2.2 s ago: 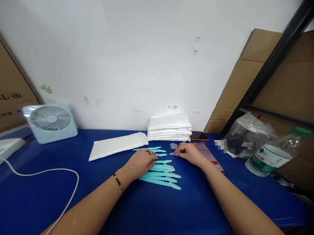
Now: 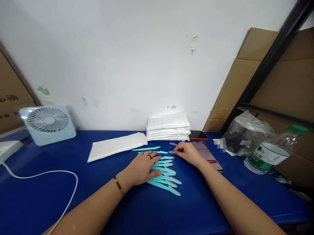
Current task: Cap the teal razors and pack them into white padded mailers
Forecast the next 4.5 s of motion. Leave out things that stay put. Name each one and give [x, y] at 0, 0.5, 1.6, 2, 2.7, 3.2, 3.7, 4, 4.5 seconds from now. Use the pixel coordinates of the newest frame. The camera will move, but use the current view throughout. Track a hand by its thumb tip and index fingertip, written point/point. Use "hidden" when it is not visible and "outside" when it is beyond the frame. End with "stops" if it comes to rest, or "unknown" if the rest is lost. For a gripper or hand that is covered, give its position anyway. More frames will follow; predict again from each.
bunch of teal razors: [164, 174] [164, 174] [163, 173] [163, 173] [162, 167] [163, 162] [160, 163] [159, 164] [162, 170]
left hand: [162, 173]/[163, 158] [164, 179]/[165, 158] [163, 176]/[163, 153] [162, 186]/[163, 152] [160, 173]/[159, 166] [159, 169]/[157, 164] [156, 160]/[158, 158] [159, 163]/[161, 162] [161, 159]/[158, 163]
right hand: [176, 151]/[173, 152] [169, 154]/[167, 155] [168, 152]/[166, 152] [166, 153]/[165, 154] [169, 171]/[164, 165] [167, 167]/[162, 156] [164, 163]/[159, 156] [164, 177]/[163, 173] [159, 189]/[158, 183]

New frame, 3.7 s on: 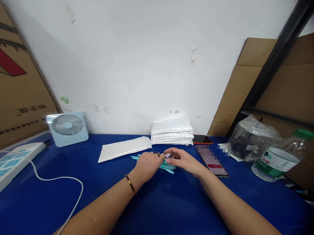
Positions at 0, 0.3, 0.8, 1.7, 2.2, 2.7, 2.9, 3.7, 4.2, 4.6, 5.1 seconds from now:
bunch of teal razors: [163, 164] [162, 166] [164, 171] [159, 160] [163, 159] [160, 158] [169, 149] [176, 155] [173, 161] [175, 164] [179, 167]
white padded mailer: [124, 148] [124, 148] [124, 148] [124, 148] [124, 148] [124, 148] [125, 148] [139, 176] [142, 166] [146, 171] [145, 170]
left hand: [160, 162]/[161, 161] [162, 165]/[164, 164] [163, 161]/[161, 165] [139, 139]/[153, 124] [177, 161]/[173, 171] [173, 165]/[174, 152] [146, 156]/[144, 138] [148, 192]/[157, 153] [150, 173]/[159, 148] [168, 180]/[169, 160] [168, 184]/[166, 155]
right hand: [166, 164]/[162, 158] [167, 179]/[165, 175] [161, 188]/[161, 184] [156, 174]/[159, 171] [155, 179]/[153, 166] [158, 169]/[158, 169] [164, 158]/[167, 160] [187, 158]/[184, 159] [183, 161]/[180, 161] [176, 173]/[168, 157] [186, 140]/[174, 142]

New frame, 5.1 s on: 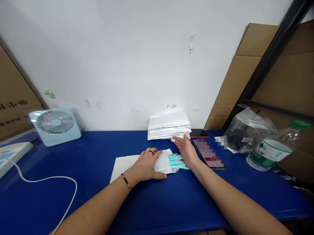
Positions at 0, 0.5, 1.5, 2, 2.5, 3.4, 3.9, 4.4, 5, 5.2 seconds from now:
bunch of teal razors: [177, 162] [171, 164] [171, 166] [169, 164] [169, 164] [168, 164] [167, 164] [167, 164] [167, 167] [168, 169]
white padded mailer: [142, 167] [137, 170] stops
right hand: [184, 135]/[172, 137] [180, 135]/[169, 138] [186, 176]/[179, 162] [174, 164]/[171, 159] [176, 165]/[173, 161] [176, 171]/[175, 167] [168, 163]/[166, 159] [168, 155]/[166, 154] [166, 157]/[163, 157] [171, 170]/[169, 167]

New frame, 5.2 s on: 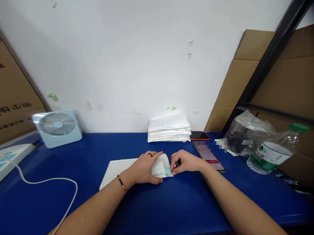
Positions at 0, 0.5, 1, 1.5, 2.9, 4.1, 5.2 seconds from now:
white padded mailer: [135, 171] [134, 171] [150, 182] [141, 176] [128, 145] [118, 137] [118, 137]
white padded mailer: [168, 122] [168, 122] [168, 122] [168, 122] [168, 122] [164, 122] [150, 135]
left hand: [162, 184]/[164, 153] [161, 184]/[164, 153] [146, 225]/[164, 182] [146, 192]/[147, 196] [143, 143]/[142, 144] [156, 141]/[158, 141] [152, 126]/[142, 118]
right hand: [170, 173]/[168, 169] [165, 170]/[165, 169] [187, 197]/[172, 183] [167, 181]/[167, 178] [163, 152]/[161, 152] [182, 115]/[183, 116] [170, 141]/[166, 147]

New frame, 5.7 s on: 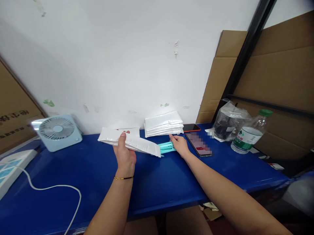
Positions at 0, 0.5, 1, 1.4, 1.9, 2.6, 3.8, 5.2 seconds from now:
white padded mailer: [132, 142] [113, 130] [123, 132] [105, 159] stops
bunch of teal razors: [167, 148] [159, 154] [156, 156] [159, 156] [161, 161] stops
left hand: [125, 133]/[120, 130] [113, 120]/[109, 114] [134, 140]/[128, 124] [151, 149]/[150, 141] [159, 151]/[160, 147] [151, 149]/[151, 146] [153, 160]/[150, 160] [158, 156]/[155, 155]
right hand: [170, 135]/[171, 144] [165, 141]/[167, 147] [161, 149]/[157, 145] [167, 142]/[163, 140] [170, 149]/[170, 147] [169, 146]/[170, 143] [166, 154]/[166, 153] [174, 154]/[175, 153]

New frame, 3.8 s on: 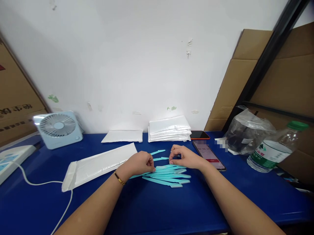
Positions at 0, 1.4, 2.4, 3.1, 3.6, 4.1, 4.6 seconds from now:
left hand: [155, 170]/[152, 170] [161, 165]/[158, 164] [157, 164]/[155, 165] [159, 167]/[157, 168] [160, 168]/[156, 165] [154, 160]/[152, 157] [155, 166]/[152, 165]
right hand: [170, 164]/[171, 163] [179, 165]/[181, 164] [177, 162]/[179, 161] [172, 166]/[172, 167] [173, 166]/[174, 165] [177, 158]/[179, 159] [178, 166]/[180, 165]

